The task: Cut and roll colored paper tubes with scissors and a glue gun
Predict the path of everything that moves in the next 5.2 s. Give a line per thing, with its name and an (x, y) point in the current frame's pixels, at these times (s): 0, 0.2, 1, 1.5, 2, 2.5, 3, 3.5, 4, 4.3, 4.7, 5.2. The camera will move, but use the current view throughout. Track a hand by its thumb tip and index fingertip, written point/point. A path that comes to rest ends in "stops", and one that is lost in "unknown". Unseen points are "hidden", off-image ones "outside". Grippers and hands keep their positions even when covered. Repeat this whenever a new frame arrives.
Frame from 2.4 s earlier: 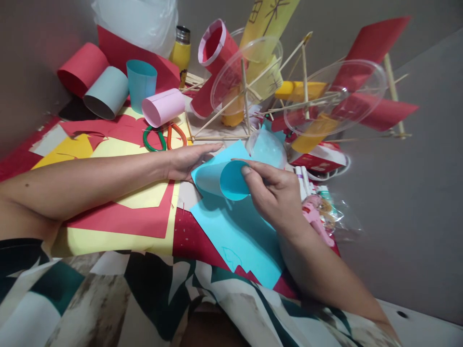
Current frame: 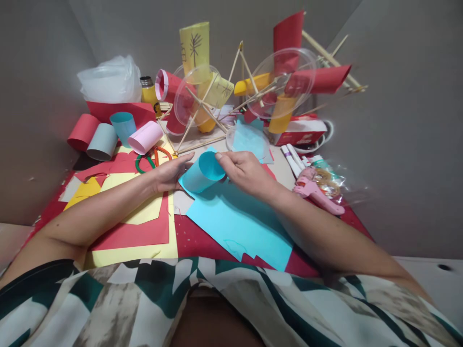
turquoise paper tube: (203, 172) (204, 171) (210, 153) (216, 137) (203, 138) (208, 145) (207, 149) (207, 142) (208, 150) stops
left hand: (196, 153)/(206, 169) (195, 152)/(203, 170) (190, 144)/(193, 152) (194, 146)/(192, 143) (199, 149)/(191, 164) (200, 155)/(194, 170) (204, 157)/(195, 172) (204, 152)/(199, 163) (209, 161)/(201, 170) (209, 158)/(199, 171) (211, 163)/(203, 166) (208, 160)/(201, 168)
right hand: (211, 156)/(223, 175) (210, 153)/(223, 172) (219, 146)/(228, 156) (220, 141)/(219, 145) (237, 126)/(227, 136) (224, 142)/(220, 150) (220, 147)/(219, 154) (219, 147)/(218, 148) (212, 155)/(215, 164) (219, 147)/(220, 167) (223, 142)/(228, 167) (222, 144)/(230, 167)

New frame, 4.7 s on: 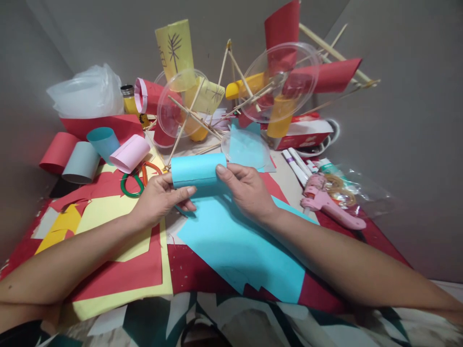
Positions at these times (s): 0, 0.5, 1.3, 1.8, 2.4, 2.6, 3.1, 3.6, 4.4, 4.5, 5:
turquoise paper tube: (199, 171) (198, 170) (216, 147) (190, 176) (172, 164) (180, 173) (193, 188) (197, 177) (185, 201) stops
left hand: (203, 189)/(196, 188) (199, 184)/(193, 190) (174, 162)/(177, 164) (204, 215)/(167, 134) (177, 156)/(172, 150) (186, 168)/(180, 158) (206, 212)/(197, 155) (187, 175)/(182, 177) (191, 189)/(188, 187) (190, 189)/(187, 188) (184, 189)/(186, 190)
right hand: (216, 166)/(224, 188) (214, 167)/(228, 189) (240, 143)/(236, 148) (209, 168)/(200, 168) (210, 164)/(208, 175) (216, 162)/(214, 162) (201, 199)/(199, 194) (211, 186)/(214, 184) (199, 214)/(194, 211) (199, 213)/(193, 210) (197, 214)/(189, 208)

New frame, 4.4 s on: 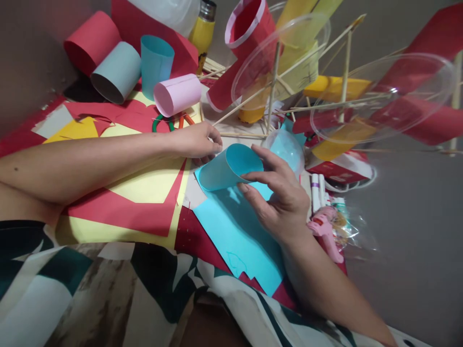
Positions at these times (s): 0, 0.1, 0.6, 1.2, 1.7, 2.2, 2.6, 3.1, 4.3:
turquoise paper tube: (229, 168) (229, 168) (227, 168) (229, 167) (238, 161) (255, 176) (296, 118) (294, 120) (375, 121)
large turquoise paper sheet: (239, 229) (239, 229) (239, 229) (239, 229) (239, 229) (239, 229) (239, 229) (248, 215) (258, 200)
left hand: (227, 160)/(224, 156) (226, 159)/(223, 157) (218, 156)/(223, 159) (230, 141)/(232, 148) (262, 101)/(251, 117) (285, 139)/(288, 120) (236, 139)/(237, 126) (235, 165)/(227, 157) (224, 170)/(223, 166)
right hand: (238, 187)/(237, 182) (238, 186)/(237, 181) (233, 186)/(234, 177) (233, 186)/(234, 175) (258, 174)/(254, 174) (303, 161)/(276, 169) (333, 126)/(308, 131) (332, 126)/(308, 131) outside/(408, 138)

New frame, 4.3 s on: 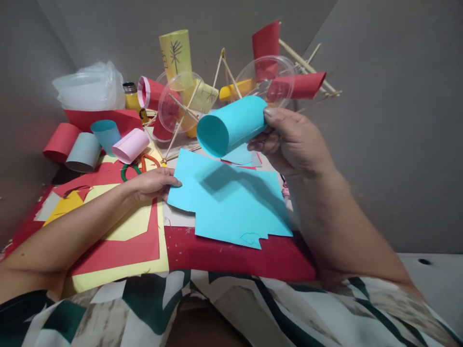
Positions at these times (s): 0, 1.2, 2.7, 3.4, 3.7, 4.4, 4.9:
turquoise paper tube: (233, 125) (208, 155) (209, 147) (197, 153) (204, 145) (203, 183) (187, 167)
large turquoise paper sheet: (226, 198) (226, 201) (231, 207) stops
left hand: (185, 187)/(185, 184) (181, 184)/(186, 177) (183, 157)/(180, 168) (184, 159)/(172, 176) (180, 153)/(178, 166) (211, 207)/(208, 159) (197, 188)/(189, 150)
right hand: (261, 111)/(261, 124) (219, 161)/(223, 161) (228, 139)/(233, 152) (214, 155)/(221, 164) (219, 147)/(224, 155) (220, 185)/(215, 180) (297, 190)/(291, 189)

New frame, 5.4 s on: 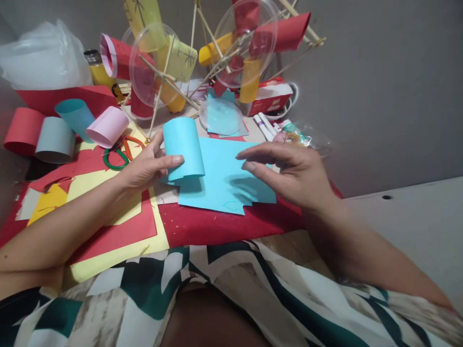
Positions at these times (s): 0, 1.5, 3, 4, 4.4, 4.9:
turquoise paper tube: (183, 148) (189, 192) (190, 185) (194, 172) (194, 170) (195, 169)
stick Ferris wheel model with pale yellow and red tubes: (156, 66) (156, 66) (151, 74) (124, 28) (125, 28) (135, 44)
left hand: (186, 161)/(181, 132) (190, 181)/(198, 153) (149, 125)/(150, 124) (131, 88)/(129, 94) (134, 87)/(130, 94) (145, 103)/(142, 108)
right hand: (243, 166)/(236, 159) (213, 151)/(206, 145) (205, 157)/(204, 155) (210, 143)/(208, 144) (206, 143)/(204, 144) (207, 141)/(205, 144)

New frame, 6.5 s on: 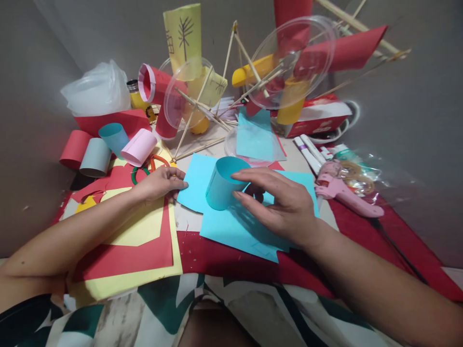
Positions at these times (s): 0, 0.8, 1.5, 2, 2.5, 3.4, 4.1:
turquoise paper tube: (226, 183) (231, 175) (239, 177) (225, 199) (240, 260) (210, 194) (208, 190)
large turquoise paper sheet: (239, 212) (225, 204) (220, 201) (267, 200) stops
pink glue gun: (344, 194) (344, 194) (344, 194) (344, 194) (344, 194) (393, 164) (384, 177)
left hand: (191, 186)/(187, 182) (189, 192)/(189, 191) (195, 213)/(176, 221) (200, 223)/(217, 200) (210, 237)/(268, 254) (220, 202)/(220, 174) (222, 198)/(216, 174)
right hand: (236, 192)/(226, 181) (241, 193)/(245, 191) (245, 192)/(263, 188) (239, 189)/(243, 193) (228, 199)/(216, 204) (391, 178)/(378, 161) (382, 184)/(366, 174)

